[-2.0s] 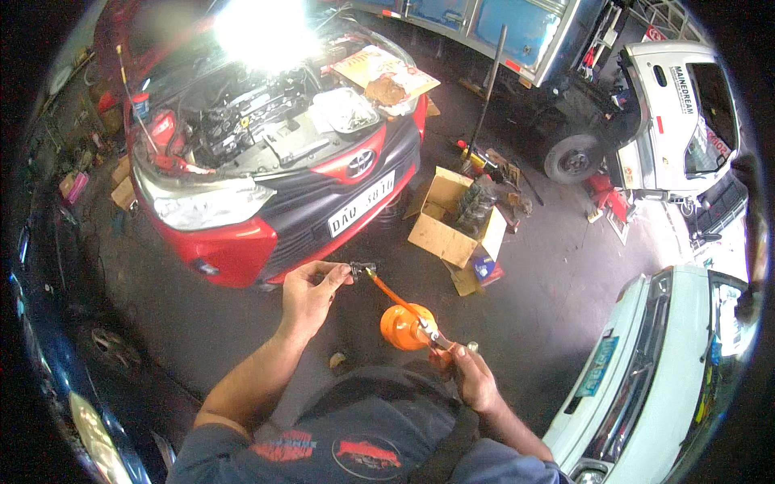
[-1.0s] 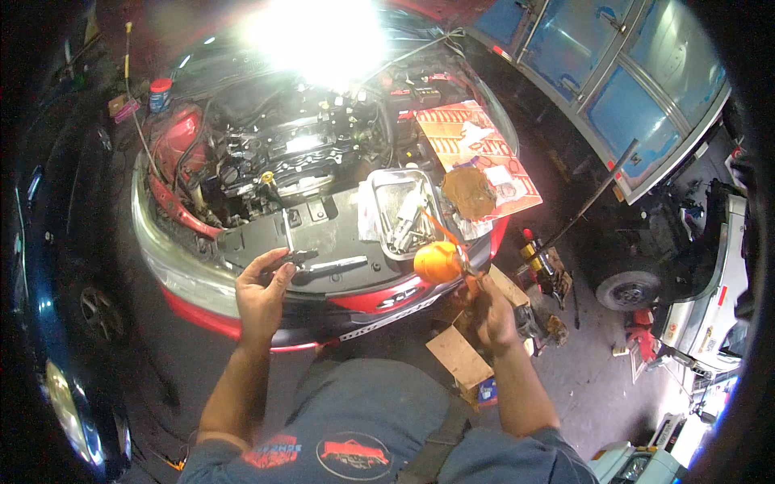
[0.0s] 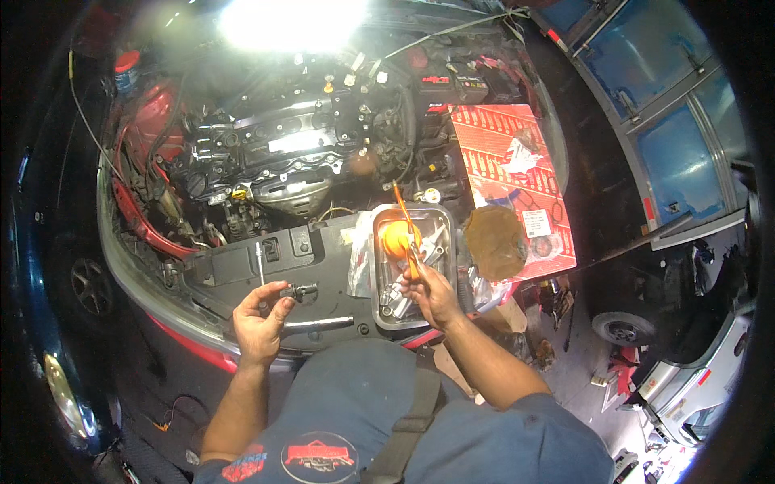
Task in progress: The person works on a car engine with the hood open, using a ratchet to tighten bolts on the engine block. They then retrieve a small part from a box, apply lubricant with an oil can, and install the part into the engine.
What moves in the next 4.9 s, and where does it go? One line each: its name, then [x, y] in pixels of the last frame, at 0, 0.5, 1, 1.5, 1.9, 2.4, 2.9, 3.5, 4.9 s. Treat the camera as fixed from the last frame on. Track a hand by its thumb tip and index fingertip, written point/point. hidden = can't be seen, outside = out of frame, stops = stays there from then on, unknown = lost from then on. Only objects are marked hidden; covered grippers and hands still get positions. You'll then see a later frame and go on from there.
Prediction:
small black engine sensor: [300, 292] [320, 274] hidden hidden hidden hidden hidden hidden [312, 278]
left hand: [292, 299]/[285, 285] [315, 283]/[309, 266] [398, 312]/[403, 294] [440, 305]/[442, 292] [436, 300]/[440, 283] [434, 302]/[440, 283] [434, 301]/[440, 284] [418, 305]/[422, 291] [299, 276]/[305, 274]
right hand: [422, 261]/[405, 270] [382, 206]/[391, 187] [385, 195]/[383, 191] [386, 201]/[378, 197] [386, 202]/[380, 198] [388, 204]/[380, 201] [389, 202]/[381, 196] [387, 167]/[377, 158] [371, 141]/[359, 140]

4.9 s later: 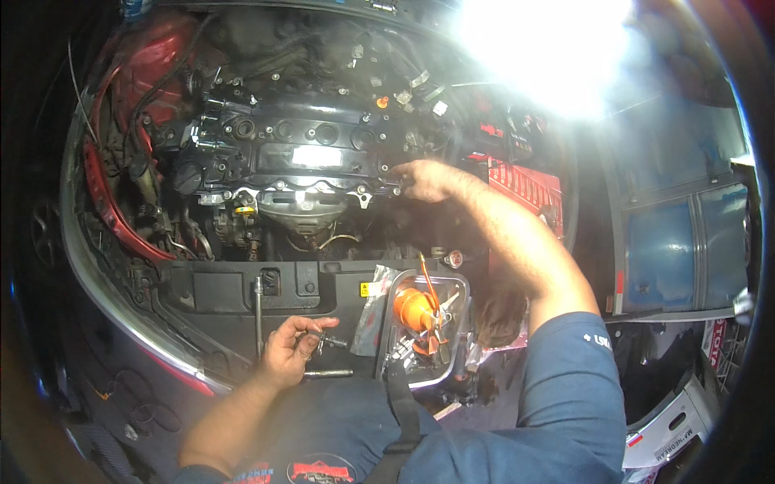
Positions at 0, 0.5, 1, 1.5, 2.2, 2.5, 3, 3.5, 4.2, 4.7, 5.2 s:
small black engine sensor: [327, 340] [316, 334] [382, 352] [428, 360] [483, 367] [331, 329] [208, 328] [210, 325] [211, 324] [215, 324] [326, 218]
left hand: [313, 337]/[317, 331] [299, 330]/[305, 324] [376, 352]/[382, 340] [483, 379]/[478, 366] [470, 375]/[472, 359] [315, 327]/[317, 320] [192, 323]/[195, 317] [195, 321]/[198, 316] [194, 322]/[198, 315] [205, 321]/[204, 315] [296, 235]/[296, 219]
right hand: [410, 180]/[394, 172] [418, 184]/[398, 168] [439, 240]/[434, 226] [419, 267]/[412, 252] [425, 228]/[419, 215] [412, 144]/[402, 127] [387, 120]/[387, 123] [430, 133]/[403, 119] [395, 126]/[393, 123] [398, 139]/[394, 122] [484, 273]/[488, 243]

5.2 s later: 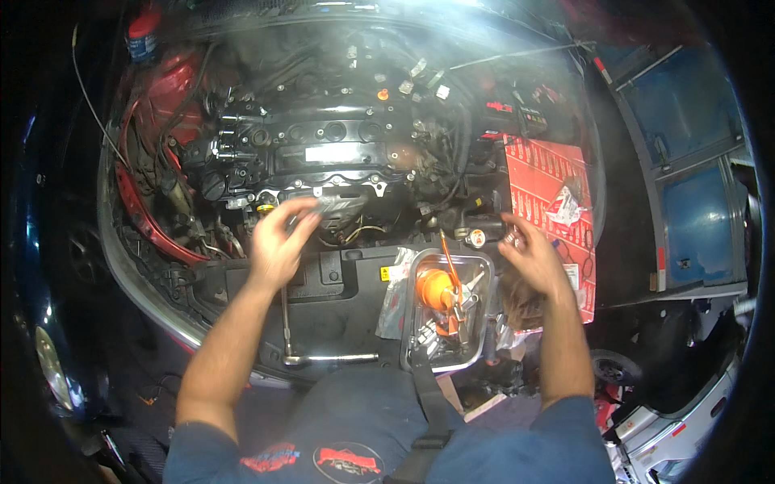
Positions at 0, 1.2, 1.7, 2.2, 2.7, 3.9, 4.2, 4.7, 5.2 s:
orange pump oil can: [437, 289] [437, 289] [437, 289] [437, 289] [437, 289] [437, 288] [445, 302] [454, 326] [456, 337]
small black engine sensor: [335, 206] hidden hidden [399, 156] [401, 153] [401, 159] stops
small black engine sensor: hidden hidden hidden hidden hidden [413, 233] [416, 239] [428, 255] [431, 259]
left hand: [311, 225]/[310, 210] [393, 155]/[398, 146] [393, 155]/[398, 146] [378, 145]/[372, 132] [291, 334]/[290, 333] [400, 240]/[399, 230] [406, 242]/[403, 233] [423, 256]/[419, 244] [422, 256]/[417, 253]
right hand: [502, 248]/[505, 217] [513, 338]/[532, 308] [506, 335]/[525, 304] [488, 231]/[492, 205] [404, 161]/[400, 149] [449, 316]/[438, 318] [478, 327]/[455, 336] [487, 348]/[462, 359] [491, 359]/[464, 369]

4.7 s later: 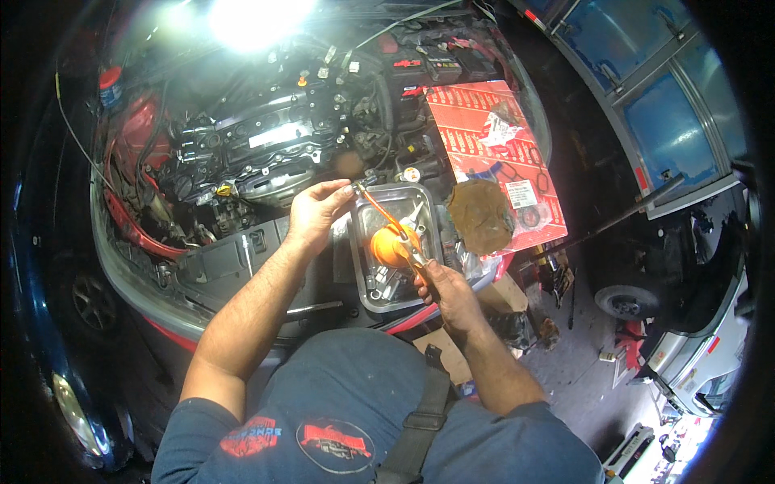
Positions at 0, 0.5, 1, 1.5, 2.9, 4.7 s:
orange pump oil can: [394, 246] [398, 255] [398, 256] [398, 255] [378, 217] [376, 215]
small black engine sensor: [355, 189] [358, 191] [358, 192] [359, 193] [342, 232] [326, 87]
left hand: [348, 189]/[347, 183] [346, 188]/[346, 191] [344, 188]/[348, 194] [354, 199]/[351, 191] [321, 223]/[327, 225] [209, 297]/[208, 293]
right hand: [433, 260]/[416, 281] [439, 270]/[421, 291] [439, 273]/[421, 295] [440, 270]/[422, 292] [402, 233]/[410, 225] [331, 91]/[328, 82]

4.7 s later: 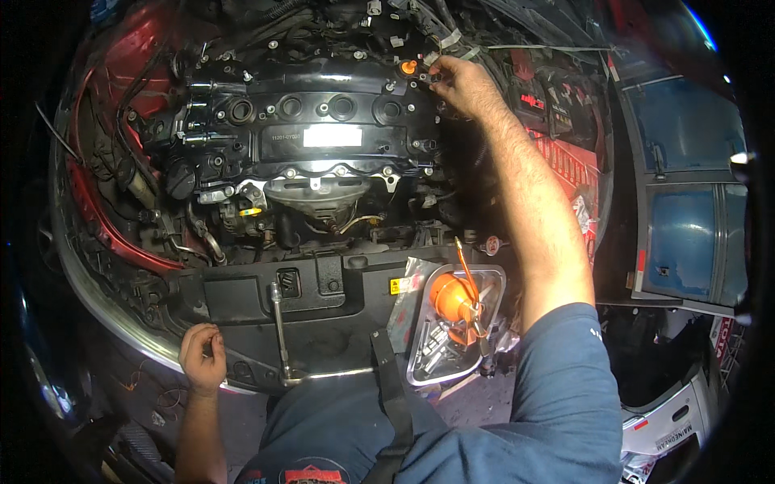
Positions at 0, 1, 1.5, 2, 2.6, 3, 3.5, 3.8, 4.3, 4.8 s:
round brown and grey rag: [528, 293] [528, 293] [528, 293] [528, 293] [538, 332] [517, 379] [528, 390] [518, 345] [543, 331] [547, 294]
left hand: [214, 335]/[213, 332] [216, 335]/[217, 332] [221, 334]/[219, 332] [218, 317]/[215, 312] [375, 429]/[375, 407] [532, 366]/[524, 357] [537, 399]/[537, 381] [541, 345]/[538, 341] [535, 421]/[531, 392] [294, 436]/[299, 424]
right hand: [434, 87]/[435, 72] [434, 83]/[423, 79] [437, 89]/[427, 78] [562, 329]/[574, 316] [559, 338]/[556, 334] [509, 435]/[521, 378] [555, 407]/[526, 395] [530, 444]/[530, 401] [563, 350]/[557, 331] [498, 360]/[503, 350]

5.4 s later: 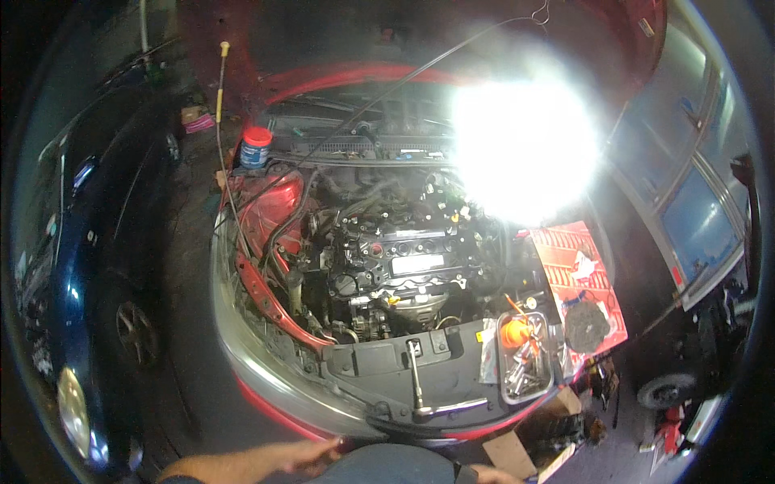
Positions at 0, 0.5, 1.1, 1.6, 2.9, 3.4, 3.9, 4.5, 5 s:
small metal bolts: hidden hidden hidden hidden hidden [356, 150] [317, 133] [339, 158] hidden
left hand: [335, 434]/[343, 452] [327, 190]/[327, 187] [330, 161]/[333, 155] [338, 159]/[334, 154] [353, 156]/[347, 152] [349, 155]/[350, 149] [318, 129]/[324, 131] [338, 159]/[333, 158] [337, 150]/[329, 149]
right hand: [451, 453]/[447, 455] [446, 355]/[451, 346] [450, 363]/[451, 358] stops

